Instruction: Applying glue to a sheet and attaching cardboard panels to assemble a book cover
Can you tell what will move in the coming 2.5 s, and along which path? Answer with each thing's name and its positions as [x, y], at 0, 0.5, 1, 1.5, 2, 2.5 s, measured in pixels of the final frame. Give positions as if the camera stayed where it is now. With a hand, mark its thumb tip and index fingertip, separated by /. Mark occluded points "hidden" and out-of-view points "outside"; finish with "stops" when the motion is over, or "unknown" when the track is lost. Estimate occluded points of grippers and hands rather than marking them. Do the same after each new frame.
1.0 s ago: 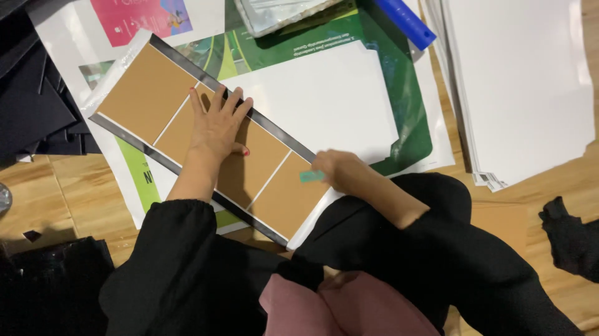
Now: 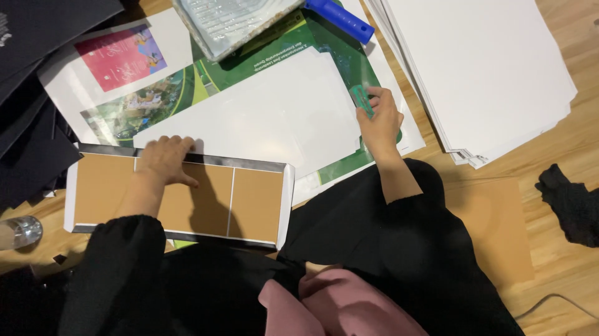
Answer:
book cover with brown cardboard panels: [181, 197] [180, 191] [205, 153] [202, 169] [204, 169] [213, 178]
small green flat tool: [363, 102] [342, 109] [353, 123] [353, 123] [359, 111] [286, 100]
left hand: [197, 187]/[188, 147] [182, 169]/[174, 152] [207, 141]/[188, 112] [262, 187]/[243, 150] [242, 186]/[202, 128] [252, 191]/[214, 136]
right hand: [359, 113]/[366, 95] [347, 118]/[347, 96] [334, 101]/[314, 120] [304, 160]/[312, 134] [359, 121]/[360, 104] [290, 109]/[280, 91]

